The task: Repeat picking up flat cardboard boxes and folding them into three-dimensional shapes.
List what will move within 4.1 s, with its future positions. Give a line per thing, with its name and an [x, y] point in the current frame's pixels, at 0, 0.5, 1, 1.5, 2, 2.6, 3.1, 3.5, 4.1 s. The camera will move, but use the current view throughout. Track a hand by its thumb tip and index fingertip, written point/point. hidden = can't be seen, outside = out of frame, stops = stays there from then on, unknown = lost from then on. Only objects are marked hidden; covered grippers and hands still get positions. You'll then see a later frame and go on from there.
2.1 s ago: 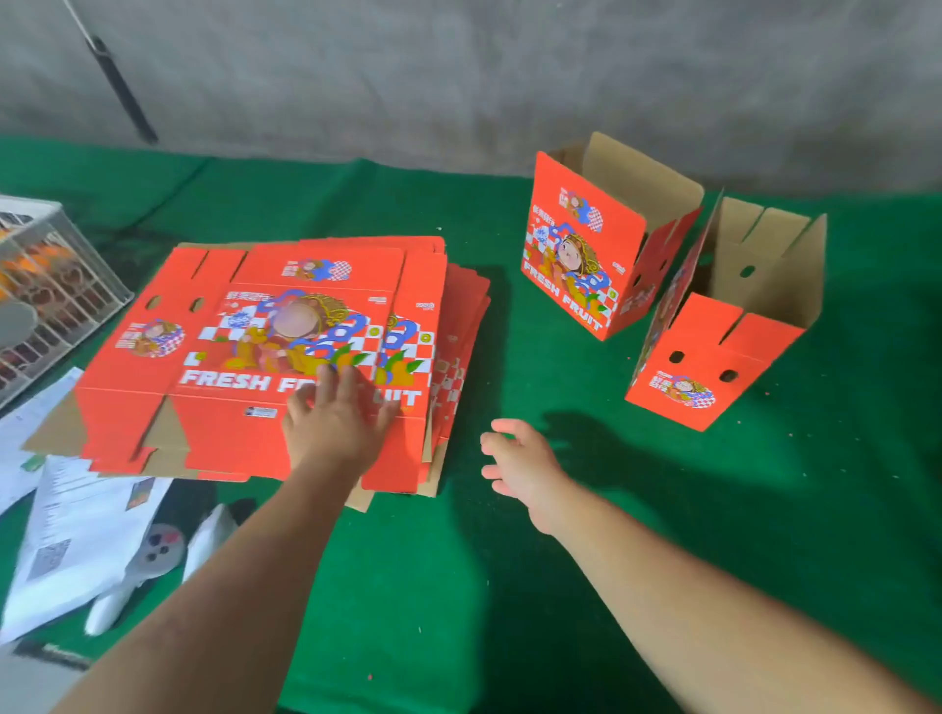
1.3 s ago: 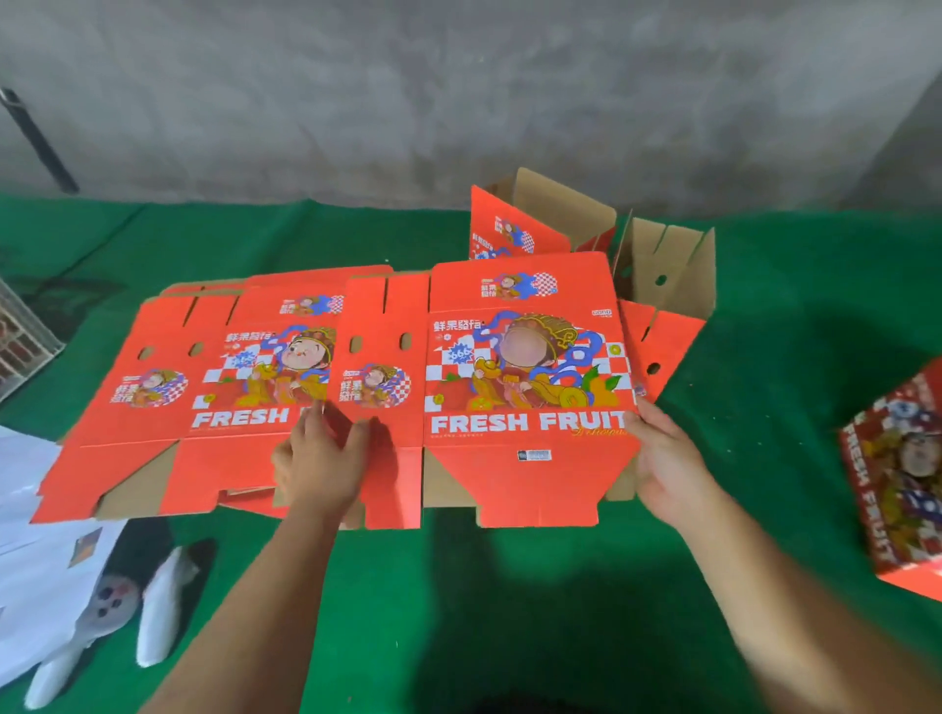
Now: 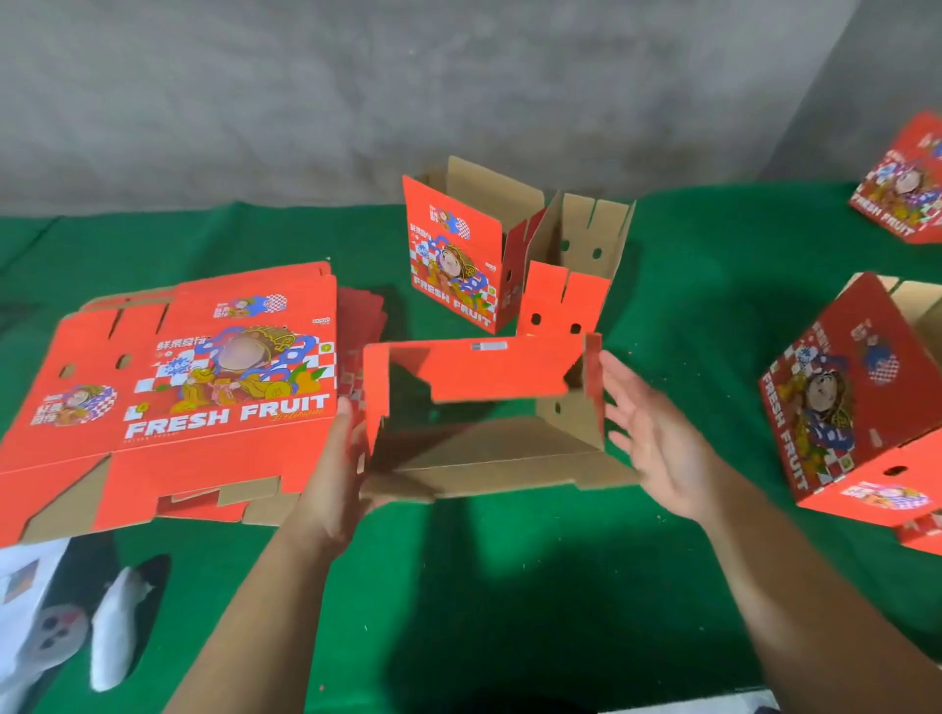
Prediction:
red fresh fruit cardboard box: [489, 417] [506, 432] [490, 408] [473, 397] [467, 391] [480, 380] [481, 384] [489, 381] [495, 411]
left hand: [351, 395]/[403, 413] [373, 367]/[387, 401] [341, 355]/[402, 369] [343, 354]/[372, 390] [411, 370]/[396, 371] [373, 374]/[342, 314] [442, 353]/[429, 292] [446, 310]/[432, 283] [466, 365]/[427, 328]
right hand: [617, 383]/[596, 356] [605, 394]/[595, 355] [584, 392]/[577, 350] [626, 333]/[615, 313] [502, 349]/[520, 341] [498, 331]/[548, 283] [515, 382]/[566, 310] [534, 384]/[541, 351] [532, 379]/[581, 317]

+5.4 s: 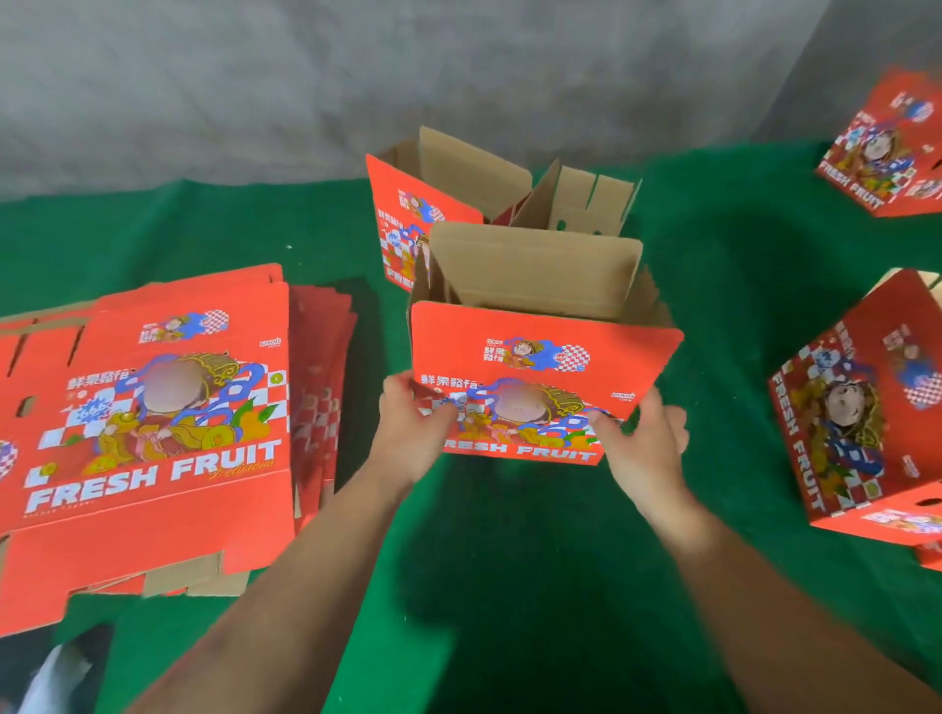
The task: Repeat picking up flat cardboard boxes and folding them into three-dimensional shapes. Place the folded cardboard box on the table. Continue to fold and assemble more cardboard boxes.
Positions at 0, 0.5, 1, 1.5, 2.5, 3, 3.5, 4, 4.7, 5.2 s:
red fresh fruit cardboard box: [533, 361] [527, 263] [533, 275] stops
red fresh fruit cardboard box: [140, 434] [140, 434] [140, 434] [232, 448] [497, 425] [492, 425] [485, 429] [456, 419] [435, 441] [474, 439]
left hand: [457, 407]/[430, 385] [483, 326]/[465, 308] [374, 326]/[370, 304] [366, 482]/[359, 406] [390, 457]/[380, 439] [489, 501]/[458, 402] [499, 482]/[483, 444] [303, 386]/[399, 369] [268, 346]/[371, 363] [308, 351]/[359, 391]
right hand: [591, 416]/[614, 393] [534, 335]/[579, 313] [434, 356]/[439, 324] [374, 406]/[385, 393] [604, 429]/[592, 431] [589, 412]/[566, 412] [606, 459]/[571, 461] [578, 436]/[555, 420] [551, 447]/[533, 427] [581, 432]/[599, 468]

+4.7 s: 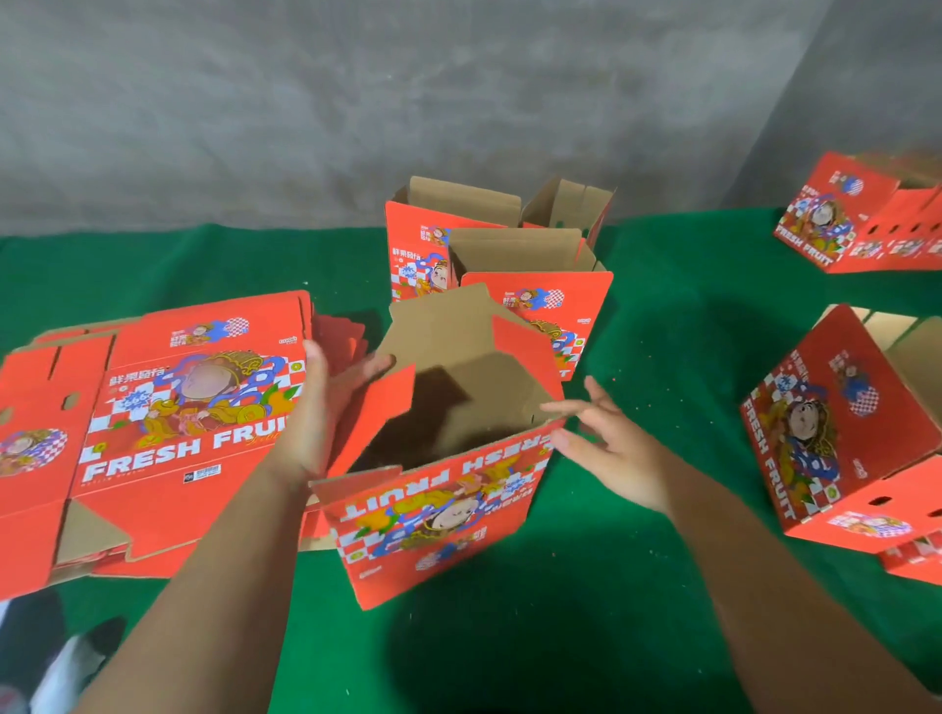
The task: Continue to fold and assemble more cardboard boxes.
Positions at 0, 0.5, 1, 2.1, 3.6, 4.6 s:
red fresh fruit cardboard box: [442, 449] [477, 448] [486, 456] [474, 482] [529, 156] [541, 190]
left hand: [318, 340]/[398, 363] [350, 346]/[385, 388] [387, 384]/[378, 370] [440, 434]/[391, 380] [471, 246]/[442, 179] [342, 358]/[323, 337]
right hand: [550, 434]/[534, 418] [575, 418]/[591, 454] [586, 427]/[636, 363] [501, 443]/[545, 406] [582, 238]/[597, 202] [384, 364]/[384, 327]

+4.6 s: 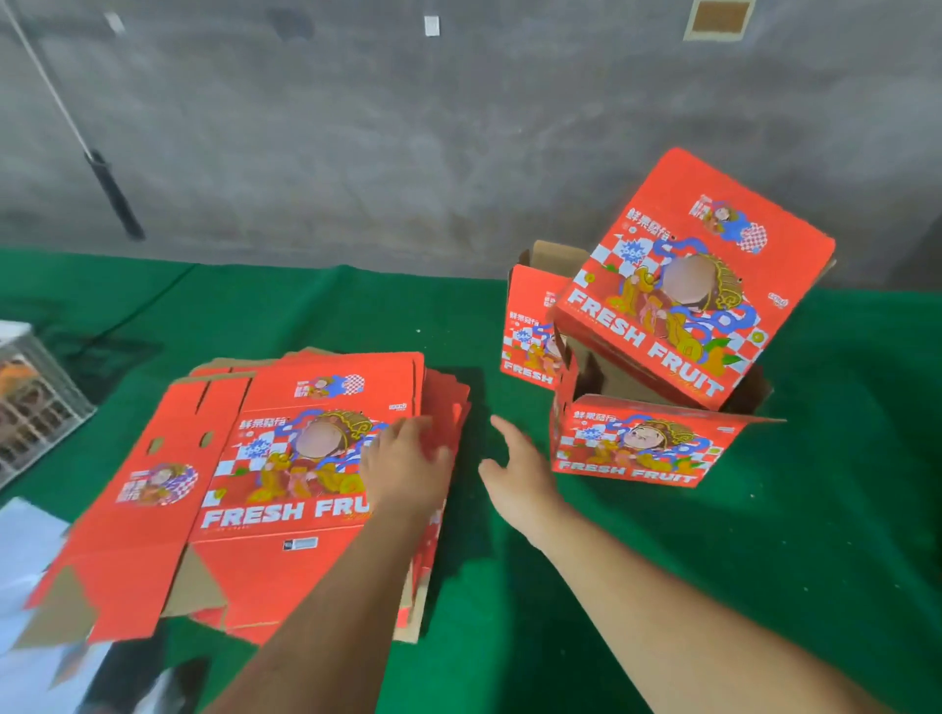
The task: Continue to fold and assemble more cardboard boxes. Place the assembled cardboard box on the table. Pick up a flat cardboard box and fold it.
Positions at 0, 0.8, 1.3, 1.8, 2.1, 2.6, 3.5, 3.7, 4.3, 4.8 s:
red fresh fruit cardboard box: [258, 478] [460, 503] [611, 577] [654, 648] [633, 604] [643, 683] [642, 667] [637, 668] [639, 688] outside
left hand: [445, 448]/[428, 420] [419, 575]/[417, 539] [454, 601]/[443, 590] [540, 690]/outside [491, 657]/[514, 677] [499, 700]/[483, 589] outside/[584, 627] [607, 618]/[591, 525] [636, 645]/[563, 544] [539, 563]/[531, 582]
right hand: [488, 462]/[492, 417] [610, 534]/[598, 517] [834, 644]/[796, 609] outside/[851, 680] outside/[852, 677] [931, 699]/[916, 663] outside/[733, 591] outside/[847, 616] [740, 685]/[781, 580] [787, 658]/[790, 600]

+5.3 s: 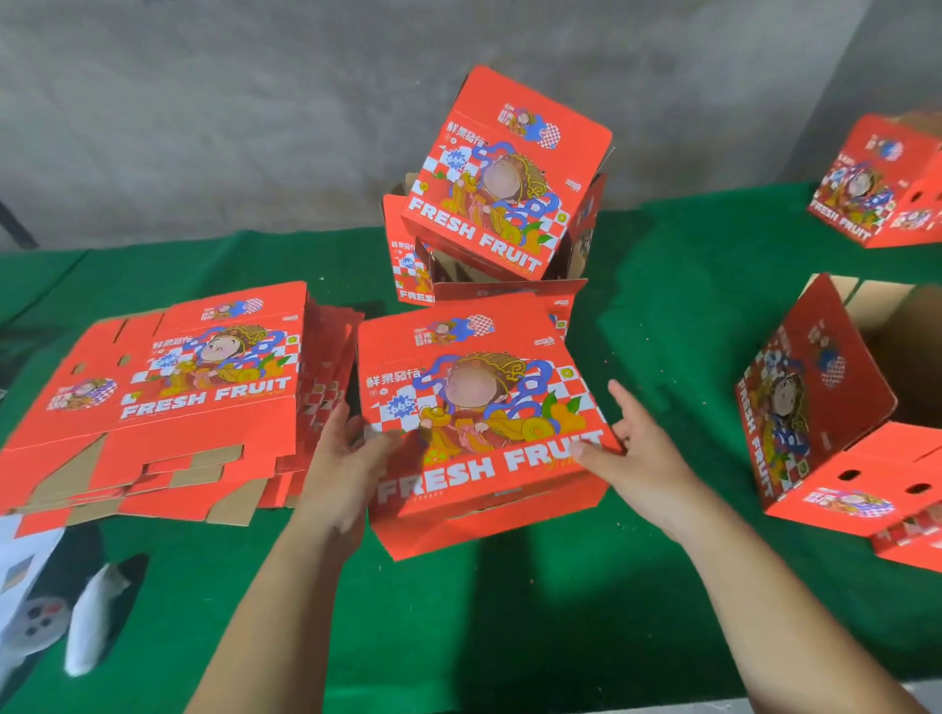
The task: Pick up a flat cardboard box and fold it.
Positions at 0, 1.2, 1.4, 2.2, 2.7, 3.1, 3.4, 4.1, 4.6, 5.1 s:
red fresh fruit cardboard box: [478, 427] [411, 335] [384, 325] [409, 299] [390, 286] [394, 303] stops
red fresh fruit cardboard box: [159, 390] [159, 390] [159, 390] [159, 390] [159, 390] [163, 393] [192, 386] [429, 364] [551, 472] [520, 510]
left hand: [402, 438]/[376, 410] [327, 344]/[324, 326] [333, 303]/[325, 289] [375, 334]/[364, 316] [349, 333]/[355, 317] [298, 409]/[286, 365] [307, 390]/[295, 352] [292, 393]/[293, 394] [426, 440]/[426, 450] [376, 445]/[386, 477]
right hand: [567, 447]/[606, 385] [426, 404]/[479, 329] [379, 403]/[410, 321] [402, 351]/[439, 332] [359, 336]/[386, 313] [304, 383]/[312, 372] [304, 357]/[293, 360] [574, 364]/[556, 357] [689, 461]/[691, 444] [658, 437]/[637, 463]

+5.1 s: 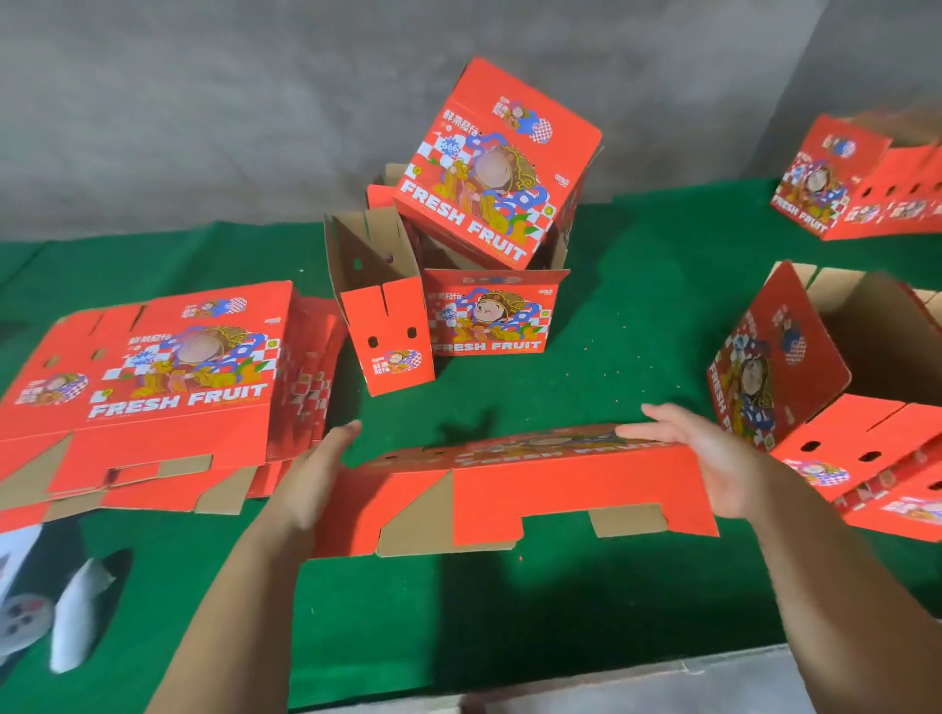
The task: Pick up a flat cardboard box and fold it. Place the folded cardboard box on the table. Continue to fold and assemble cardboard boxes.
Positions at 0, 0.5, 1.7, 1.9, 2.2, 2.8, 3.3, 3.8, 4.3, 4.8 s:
red fresh fruit cardboard box: [508, 486] [489, 491] [497, 447] [496, 443] [501, 443] [537, 404] [520, 387] [476, 395] [455, 400] [455, 394]
left hand: [367, 427]/[376, 461] [331, 433]/[341, 449] [370, 380]/[367, 362] [395, 393]/[350, 361] [473, 393]/[361, 386] [520, 461]/[443, 372] [531, 461]/[535, 429] [417, 423]/[427, 399] [364, 398]/[351, 329] [361, 413]/[381, 396]
right hand: [635, 412]/[616, 438] [603, 444]/[604, 460] [613, 356]/[559, 375] [590, 350]/[567, 367] [558, 377]/[567, 367] [559, 432]/[574, 434] [525, 439]/[566, 376] [560, 357]/[581, 324] [542, 374]/[549, 336] [540, 379]/[531, 339]

